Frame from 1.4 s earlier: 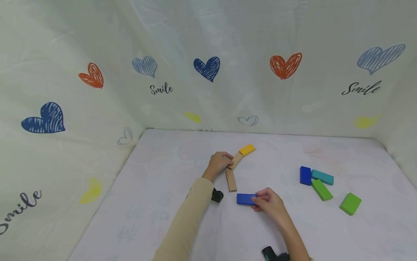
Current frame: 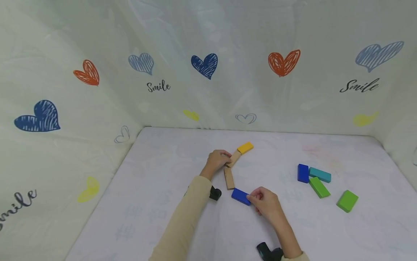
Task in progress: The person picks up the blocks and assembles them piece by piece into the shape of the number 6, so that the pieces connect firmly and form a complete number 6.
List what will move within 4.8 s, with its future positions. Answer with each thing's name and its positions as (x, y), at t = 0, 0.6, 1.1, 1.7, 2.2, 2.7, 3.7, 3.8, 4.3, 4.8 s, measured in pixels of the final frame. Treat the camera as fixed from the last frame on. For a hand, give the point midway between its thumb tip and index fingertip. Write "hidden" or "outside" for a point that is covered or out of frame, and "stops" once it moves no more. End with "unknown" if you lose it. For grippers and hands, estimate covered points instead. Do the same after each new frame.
green block: (319, 187) (319, 187) (319, 187) (319, 187) (319, 187) (319, 186) (319, 187) (320, 188) (319, 187) (303, 181)
right hand: (249, 199) (249, 197) (266, 187) (318, 183) (330, 190) (328, 195) (326, 196) (327, 196) (328, 195) (311, 188)

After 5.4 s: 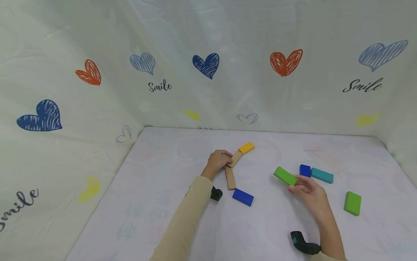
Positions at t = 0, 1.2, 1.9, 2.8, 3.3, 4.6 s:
green block: (285, 176) (251, 168) (245, 167) (241, 169) stops
right hand: (292, 181) (256, 166) (249, 165) (247, 169) (248, 167) (321, 168)

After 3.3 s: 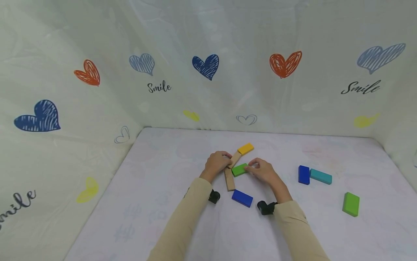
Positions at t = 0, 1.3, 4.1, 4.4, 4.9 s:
green block: (351, 204) hidden (337, 196) (328, 194) (316, 192)
right hand: (247, 168) (319, 170) (343, 203) (333, 200) (320, 198)

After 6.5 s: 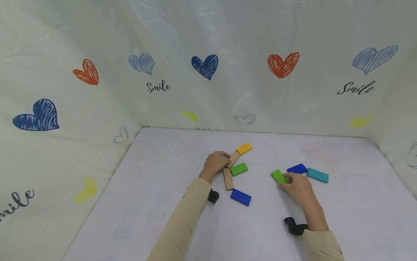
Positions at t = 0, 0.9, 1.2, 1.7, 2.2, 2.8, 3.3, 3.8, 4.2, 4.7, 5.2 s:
green block: (280, 178) (264, 171) (260, 171) stops
right hand: (283, 182) (265, 175) (261, 173) (258, 172) (258, 172) (258, 172) (259, 170) (271, 167) (294, 166) (315, 174) (321, 177)

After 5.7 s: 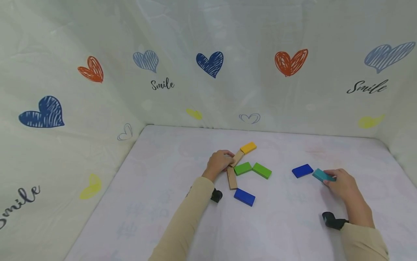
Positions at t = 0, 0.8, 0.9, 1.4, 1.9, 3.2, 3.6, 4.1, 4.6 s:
teal block: (324, 176) (317, 181) (316, 181) (312, 184) (306, 185) (285, 187) (278, 187) stops
right hand: (328, 178) (321, 183) (319, 184) (315, 186) (310, 187) (287, 191) (281, 191) (277, 190) (277, 191)

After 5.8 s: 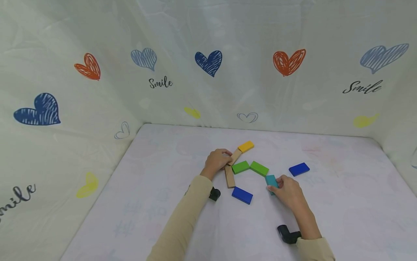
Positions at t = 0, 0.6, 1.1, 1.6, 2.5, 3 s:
right hand: (273, 187) (274, 187) (273, 183) (269, 171) stops

